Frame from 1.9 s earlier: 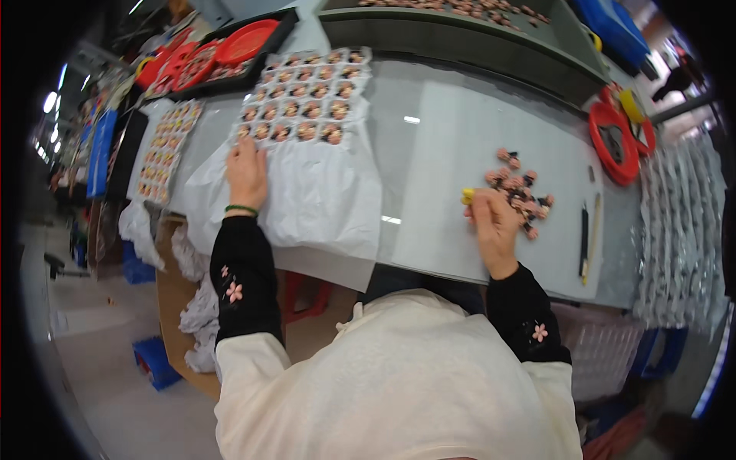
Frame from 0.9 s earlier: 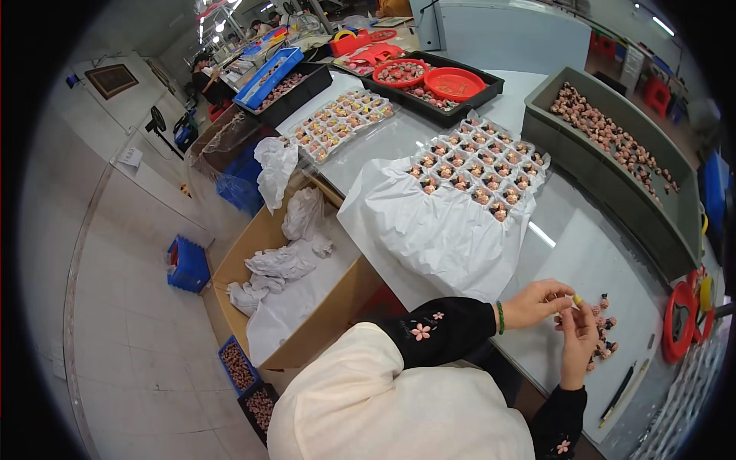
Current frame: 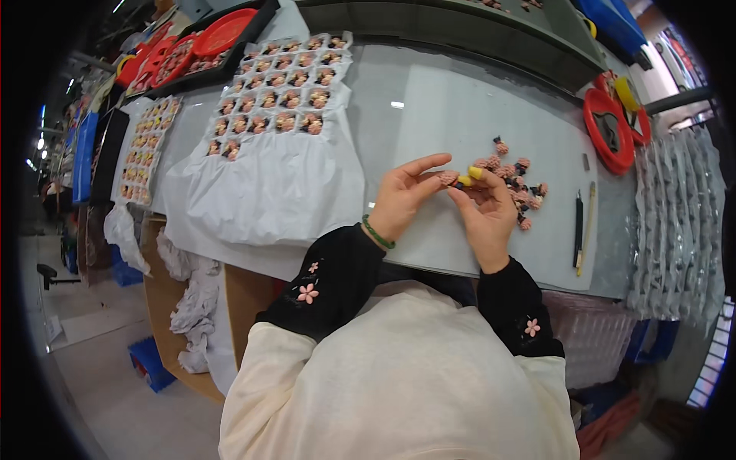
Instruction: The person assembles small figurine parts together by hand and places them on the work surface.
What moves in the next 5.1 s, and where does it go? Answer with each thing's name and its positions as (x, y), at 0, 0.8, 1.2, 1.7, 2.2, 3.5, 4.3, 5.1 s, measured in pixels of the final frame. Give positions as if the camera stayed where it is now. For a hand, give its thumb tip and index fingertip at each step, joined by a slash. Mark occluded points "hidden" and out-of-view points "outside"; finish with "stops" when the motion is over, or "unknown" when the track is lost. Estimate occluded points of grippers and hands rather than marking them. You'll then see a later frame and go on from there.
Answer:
pink-haired figurine: (451, 179) (428, 193) (420, 180) (426, 178) hidden hidden (252, 154) (252, 154)
pink-haired figurine: hidden (482, 153) (449, 189) (454, 183) (454, 181) hidden (254, 157) (254, 157)
left hand: (440, 178)/(448, 159) (429, 167)/(450, 175) (438, 179)/(444, 170) (435, 178)/(439, 159) (451, 192)/(457, 161) (276, 148)/(250, 131) (447, 183)/(455, 172) (442, 181)/(456, 168)
right hand: (453, 194)/(472, 170) (475, 163)/(482, 134) (450, 201)/(461, 175) (463, 195)/(471, 177) (461, 191)/(465, 183) (467, 183)/(468, 168) (459, 192)/(470, 166) (475, 183)/(483, 166)

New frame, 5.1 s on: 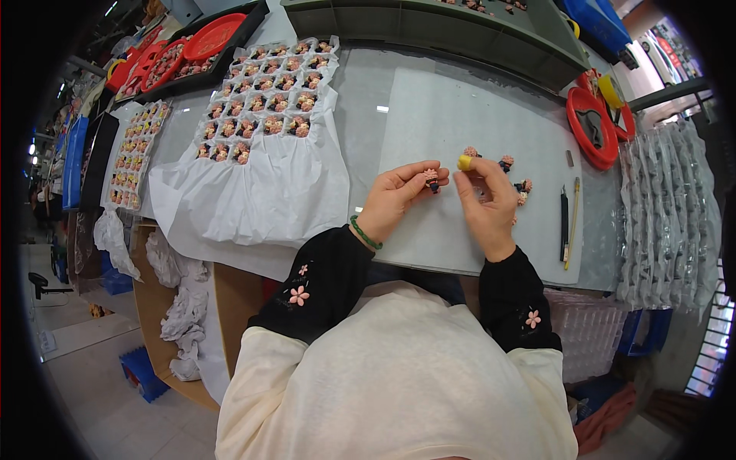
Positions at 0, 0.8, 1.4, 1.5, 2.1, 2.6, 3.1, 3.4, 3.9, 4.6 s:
pink-haired figurine: (431, 179) (423, 181) (416, 182) (417, 182) (421, 182) (288, 134) (278, 141) (272, 145) (264, 151) (264, 151)
pink-haired figurine: (473, 153) (439, 187) (440, 182) (442, 183) (436, 178) (289, 135) (279, 144) (273, 149) (265, 157) (265, 157)
left hand: (425, 175)/(439, 163) (428, 171)/(439, 174) (434, 190)/(437, 173) (434, 189)/(437, 170) (434, 190)/(440, 164) (300, 147)/(291, 124) (280, 152)/(254, 136) (304, 149)/(275, 125) (433, 173)/(442, 167) (424, 172)/(436, 164)
right hand: (458, 176)/(465, 160) (448, 177)/(442, 171) (450, 191)/(459, 169) (450, 192)/(459, 171) (445, 190)/(447, 180) (450, 194)/(449, 182) (431, 201)/(434, 190) (465, 180)/(465, 164) (449, 189)/(456, 168) (472, 176)/(474, 157)

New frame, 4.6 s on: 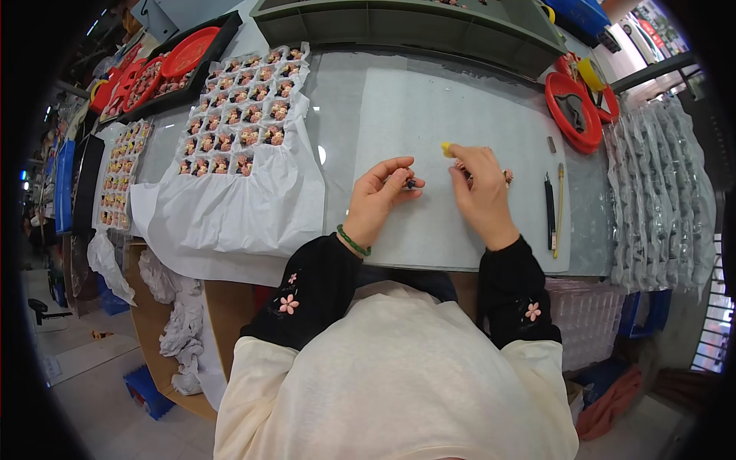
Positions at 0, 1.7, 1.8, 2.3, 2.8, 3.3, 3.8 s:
pink-haired figurine: (409, 183) hidden (413, 196) (361, 181) (312, 169) (269, 159) (269, 159)
pink-haired figurine: (462, 168) (425, 191) (421, 193) (364, 181) (313, 173) (270, 167) (270, 167)
pink-haired figurine: hidden hidden hidden hidden (501, 151) (437, 181) (426, 186)
left hand: (401, 171)/(413, 161) (430, 200)/(435, 168) (425, 202)/(427, 168) (280, 162)/(266, 140) (301, 164)/(263, 139) (423, 173)/(429, 172) (423, 187)/(424, 171)
right hand: (450, 170)/(450, 151) (429, 187)/(435, 181) (443, 185)/(436, 180) (445, 184)/(434, 181) (490, 149)/(499, 141) (441, 184)/(445, 162) (439, 195)/(442, 177)

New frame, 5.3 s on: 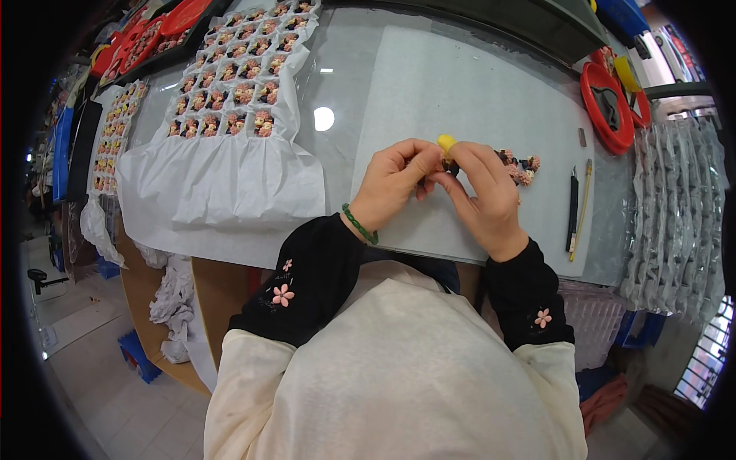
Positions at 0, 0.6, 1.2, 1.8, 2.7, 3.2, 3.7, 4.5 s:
pink-haired figurine: hidden (412, 154) (427, 177) hidden hidden hidden (170, 155) (170, 155)
pink-haired figurine: (449, 166) (445, 161) (442, 174) hidden hidden hidden (170, 160) (170, 160)
pink-haired figurine: hidden hidden hidden hidden (484, 166) (484, 166) (479, 165) (441, 188)
left hand: (431, 152)/(445, 156) (430, 160)/(435, 138) (449, 185)/(456, 145) (170, 145)/(161, 132) unknown
right hand: (442, 169)/(455, 136) (451, 177)/(464, 153) (458, 171)/(459, 160) (472, 170)/(463, 158) (300, 428)/(335, 381) (381, 421)/(408, 380) (483, 181)/(486, 155) (450, 202)/(465, 177)

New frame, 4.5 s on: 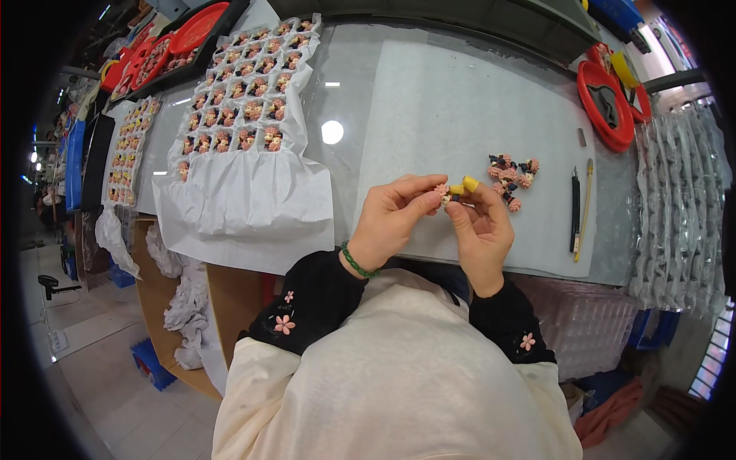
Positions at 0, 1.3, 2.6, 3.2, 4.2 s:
pink-haired figurine: (444, 194) (421, 197) (190, 173) hidden (199, 167)
pink-haired figurine: hidden (451, 200) (189, 174) hidden (199, 171)
left hand: (436, 195)/(444, 181) (447, 197)/(452, 188) (198, 170)/(189, 153) (208, 164)/(189, 145) (448, 209)/(451, 190)
right hand: (451, 208)/(464, 182) (458, 211)/(476, 187) (496, 193)/(480, 190) (545, 198)/(553, 184) (456, 229)/(472, 204)

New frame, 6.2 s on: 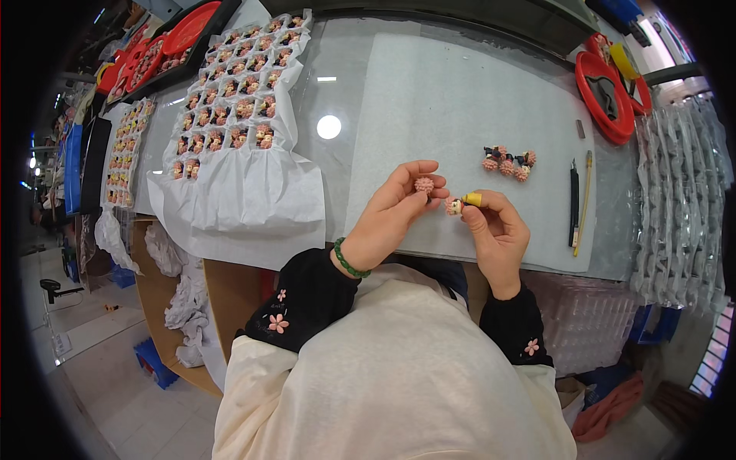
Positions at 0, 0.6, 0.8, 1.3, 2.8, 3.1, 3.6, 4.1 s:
pink-haired figurine: (424, 186) (381, 184) (225, 149) hidden (206, 164) stops
pink-haired figurine: (457, 207) (388, 181) (229, 143) hidden (206, 170) stops
pink-haired figurine: hidden hidden hidden hidden (443, 164) (444, 165) (420, 177) (407, 163)
pink-haired figurine: hidden hidden hidden (490, 151) (490, 151) (490, 151) (477, 140) (436, 156)
left hand: (431, 190)/(436, 166) (404, 192)/(402, 158) (241, 146)/(227, 129) (219, 158)/(201, 140) (432, 168)/(440, 144) (433, 165)/(444, 147) (414, 145)/(434, 144) (431, 162)/(439, 149)
right hand: (468, 211)/(470, 197) (491, 196)/(471, 192) (501, 197)/(483, 192) (478, 191)/(470, 183) (454, 178)/(463, 151) (454, 180)/(461, 159) (475, 151)/(474, 123) (446, 176)/(449, 152)

